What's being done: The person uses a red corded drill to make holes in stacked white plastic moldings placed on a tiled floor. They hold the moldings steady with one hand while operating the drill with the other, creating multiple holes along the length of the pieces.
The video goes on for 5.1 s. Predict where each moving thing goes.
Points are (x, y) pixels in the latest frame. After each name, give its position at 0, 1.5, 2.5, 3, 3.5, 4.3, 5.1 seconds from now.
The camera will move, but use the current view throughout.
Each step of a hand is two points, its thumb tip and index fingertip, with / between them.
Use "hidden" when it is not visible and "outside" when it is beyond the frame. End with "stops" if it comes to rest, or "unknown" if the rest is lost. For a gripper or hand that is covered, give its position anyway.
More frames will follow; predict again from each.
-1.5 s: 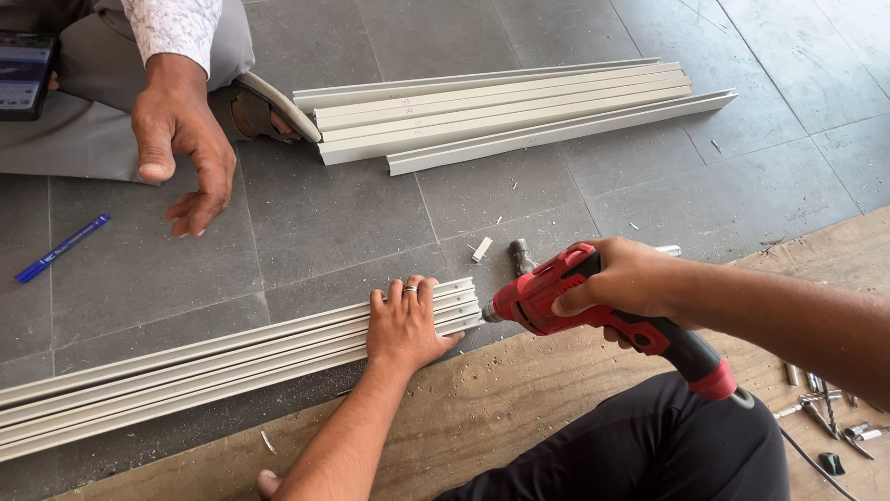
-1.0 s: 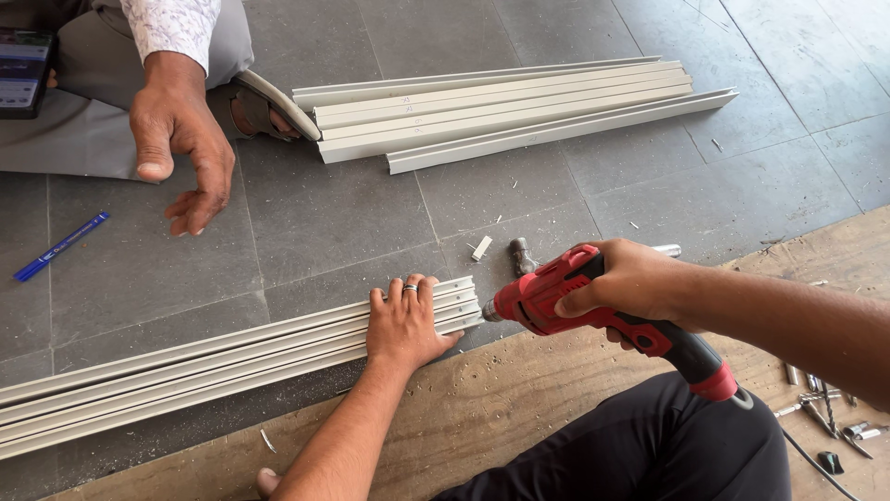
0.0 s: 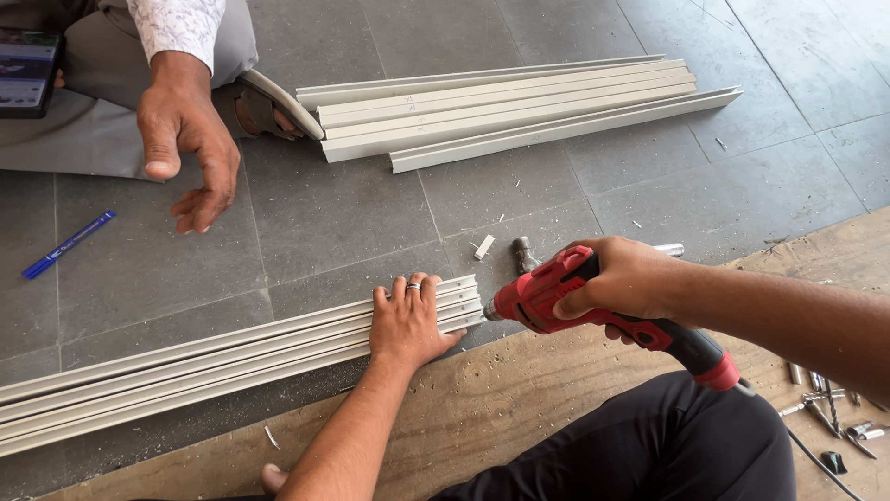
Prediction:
red corded drill: (573, 298) (530, 296) (535, 281) (579, 261) (572, 268) (569, 269) (528, 279)
right hand: (556, 314)/(555, 279) (550, 330)/(520, 275) (565, 313)/(513, 257) (576, 289)/(564, 238) (570, 293)/(562, 243) (568, 293)/(558, 242) (525, 310)/(524, 263)

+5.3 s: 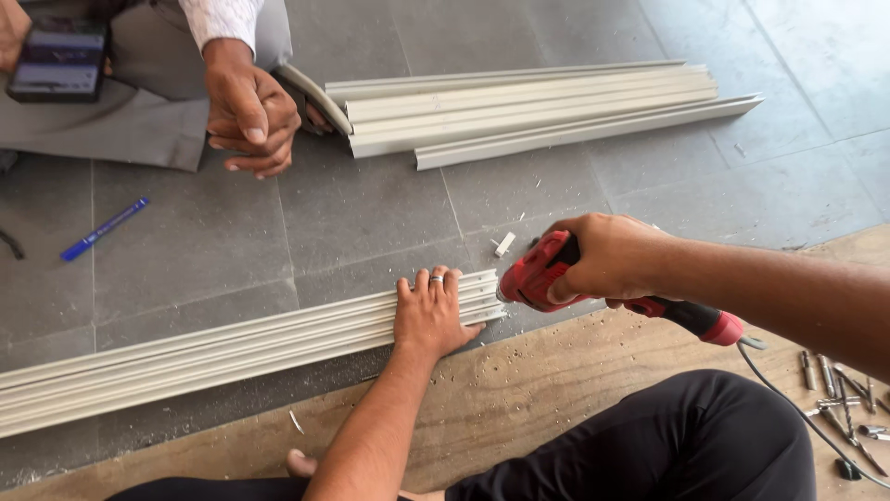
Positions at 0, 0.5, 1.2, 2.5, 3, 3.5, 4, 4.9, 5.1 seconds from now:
red corded drill: (555, 273) (563, 280) (543, 277) (584, 238) (577, 247) (575, 244) (574, 242) (572, 254) (567, 257)
right hand: (550, 299)/(545, 255) (561, 310)/(556, 257) (562, 314)/(536, 256) (591, 262)/(563, 214) (580, 270)/(561, 223) (582, 265)/(558, 222) (577, 259)/(559, 218) (555, 262)/(561, 244) (550, 270)/(553, 247)

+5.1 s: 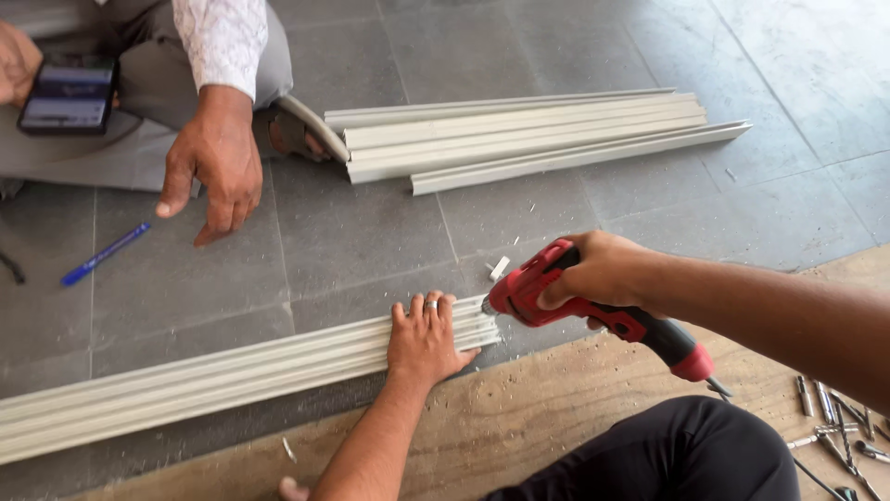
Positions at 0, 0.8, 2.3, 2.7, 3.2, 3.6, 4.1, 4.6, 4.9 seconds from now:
right hand: (542, 302)/(545, 277) (568, 300)/(560, 260) (571, 296)/(565, 263) (566, 297)/(566, 267) (542, 307)/(546, 281) (542, 306)/(548, 280) (535, 310)/(533, 277) (540, 298)/(536, 270) (549, 298)/(541, 269)

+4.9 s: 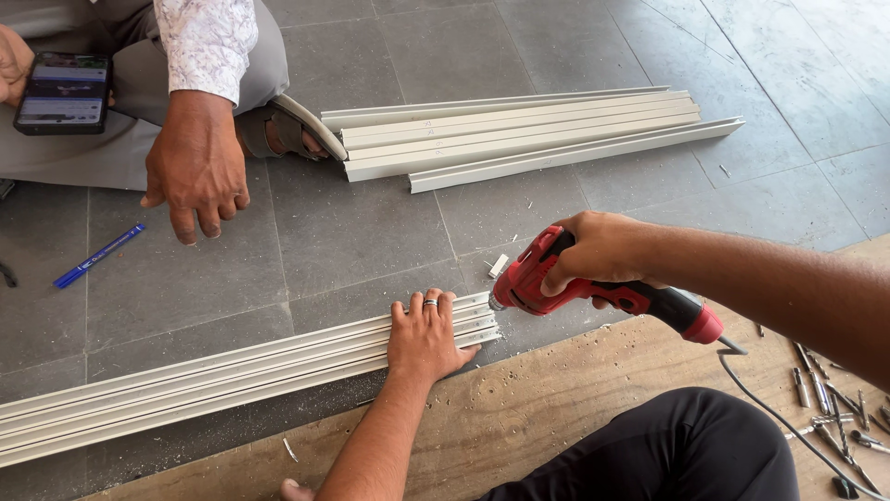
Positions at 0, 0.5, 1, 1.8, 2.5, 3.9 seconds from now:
red corded drill: (553, 274) (547, 286) (545, 288) (560, 274) (571, 272) (545, 288)
right hand: (550, 291)/(541, 263) (544, 304)/(542, 275) (543, 307)/(536, 277) (554, 291)/(547, 265) (572, 288)/(561, 259) (547, 309)/(543, 273)

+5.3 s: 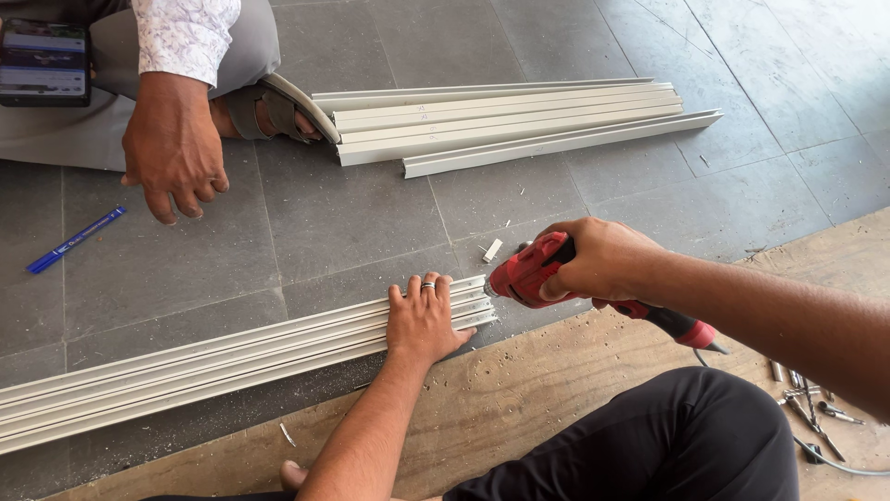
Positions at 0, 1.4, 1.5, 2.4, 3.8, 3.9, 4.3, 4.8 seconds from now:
red corded drill: (547, 273) (524, 270) (519, 271) (518, 271) (569, 245) (568, 242) (563, 246) (560, 243)
right hand: (551, 298)/(544, 255) (549, 305)/(518, 255) (549, 301)/(515, 254) (547, 297)/(509, 253) (575, 271)/(553, 222) (574, 265)/(553, 218) (569, 272)/(547, 224) (567, 269)/(546, 222)

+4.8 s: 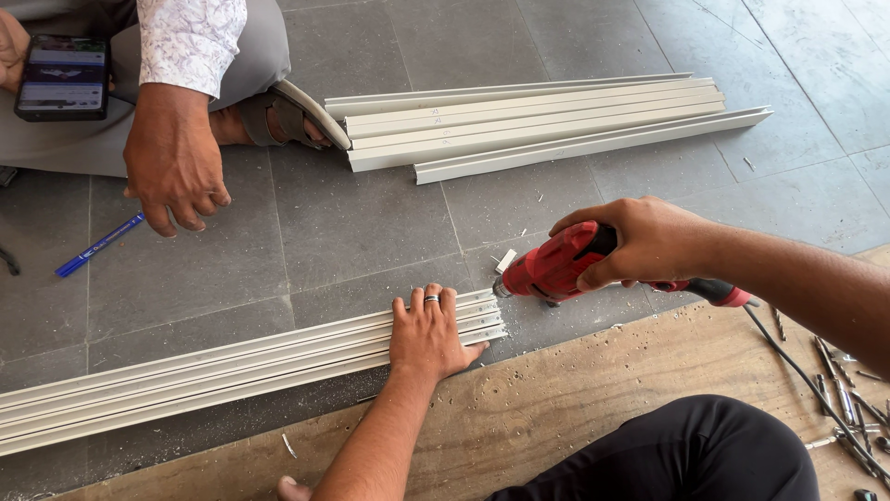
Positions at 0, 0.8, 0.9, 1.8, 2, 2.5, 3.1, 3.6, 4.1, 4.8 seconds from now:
red corded drill: (574, 262) (576, 259) (575, 258) (553, 279) (549, 279) (547, 280) (543, 278) (540, 276) (522, 282) (525, 267)
right hand: (581, 291)/(560, 237) (586, 286)/(563, 234) (578, 284)/(559, 234) (542, 296)/(548, 261) (539, 298)/(541, 264) (546, 303)/(540, 263) (546, 307)/(535, 254) (548, 309)/(536, 254) (557, 315)/(516, 266) (548, 295)/(519, 243)

